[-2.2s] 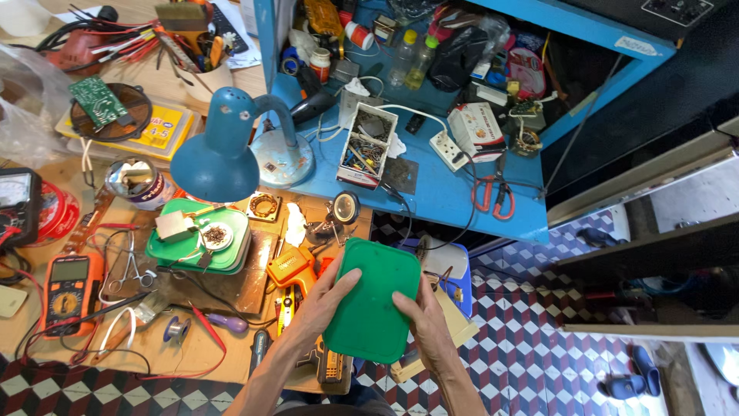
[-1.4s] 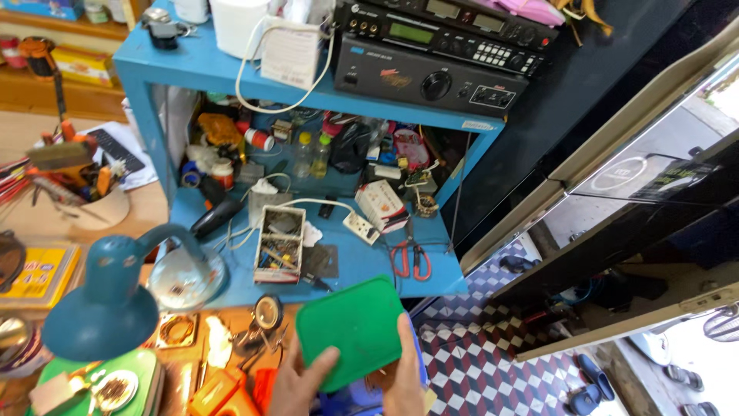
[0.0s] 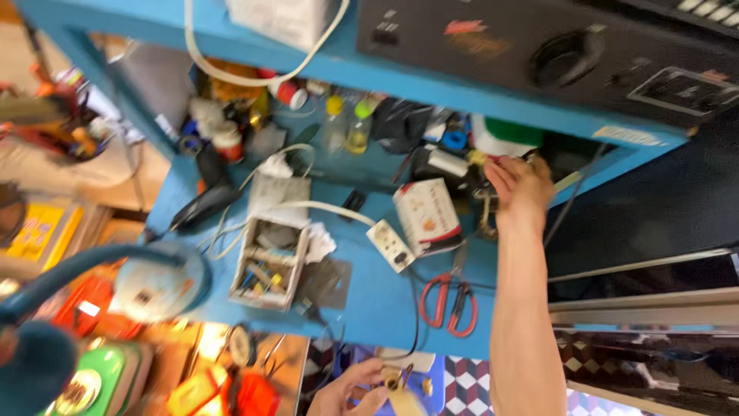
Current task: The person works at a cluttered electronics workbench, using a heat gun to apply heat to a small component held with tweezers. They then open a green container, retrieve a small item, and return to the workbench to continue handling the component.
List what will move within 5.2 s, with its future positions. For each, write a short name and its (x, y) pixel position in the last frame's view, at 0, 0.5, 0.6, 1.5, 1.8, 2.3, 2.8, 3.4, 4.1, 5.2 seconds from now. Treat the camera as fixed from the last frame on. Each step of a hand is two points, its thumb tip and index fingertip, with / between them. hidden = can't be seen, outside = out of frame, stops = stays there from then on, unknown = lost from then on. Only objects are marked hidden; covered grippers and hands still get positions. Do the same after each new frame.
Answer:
black power plug: (309, 310) (309, 310) (309, 310) (326, 329) (343, 318) (363, 301) (363, 304) (360, 303) (286, 335) (286, 335)
white power strip: (390, 246) (389, 262) (395, 253) (372, 284) stops
left hand: (377, 397)/(375, 367) outside outside outside outside outside outside outside outside outside
right hand: (518, 165)/(527, 155) (391, 286)/(409, 271) (388, 285)/(406, 267) (321, 334)/(335, 326) (343, 317)/(349, 307) (379, 294)/(376, 285) (385, 292)/(377, 287) (385, 287)/(380, 282) (373, 337)/(380, 322) outside

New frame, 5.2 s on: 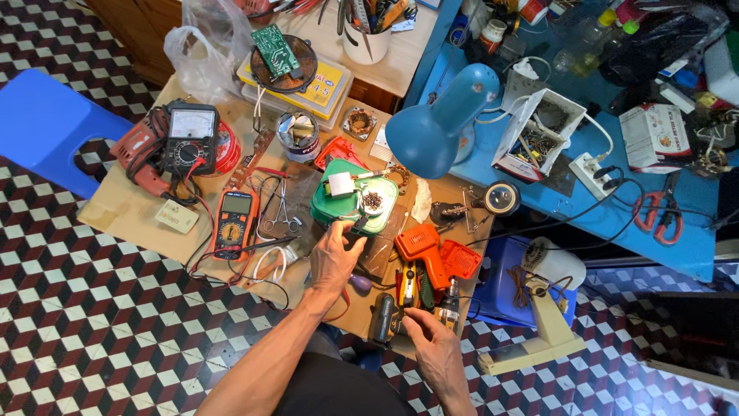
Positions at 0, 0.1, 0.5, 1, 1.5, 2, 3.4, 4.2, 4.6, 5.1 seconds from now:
small round white dish of tiny parts: (372, 201) (372, 201) (372, 201) (372, 201) (372, 201) (372, 201) (423, 193) (416, 188) (413, 181) (413, 181)
small black handpiece with white wire: (360, 223) (361, 228) (365, 231) (360, 229) (362, 228) (365, 227) (372, 227) stops
left hand: (364, 242)/(349, 226) (365, 241)/(351, 225) (365, 237)/(354, 225) (361, 236)/(353, 226) (364, 235)/(356, 227) (368, 232)/(359, 225) (372, 227)/(361, 220) stops
right hand: (407, 320)/(406, 313) (402, 312)/(402, 304) (401, 290)/(401, 285) (437, 295)/(434, 290) (449, 294)/(446, 291) (415, 253)/(413, 249) (415, 193)/(424, 187) (409, 188)/(417, 182) (407, 187)/(424, 182) (410, 187)/(419, 193)

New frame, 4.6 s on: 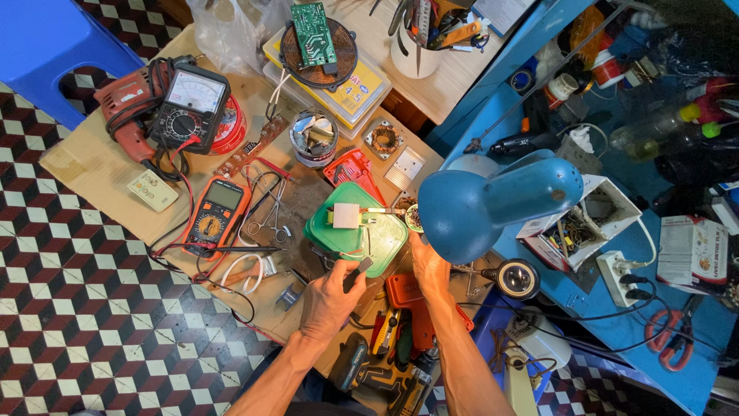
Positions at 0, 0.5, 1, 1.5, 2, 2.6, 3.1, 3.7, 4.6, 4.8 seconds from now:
right hand: (409, 231)/(428, 227) (413, 232)/(421, 240) (426, 240)/(424, 230) (425, 238)/(423, 227) (420, 232)/(430, 240) (417, 232)/(427, 227) (443, 237)/(430, 216) (418, 233)/(429, 233) (438, 239)/(423, 220) (438, 240)/(423, 224)

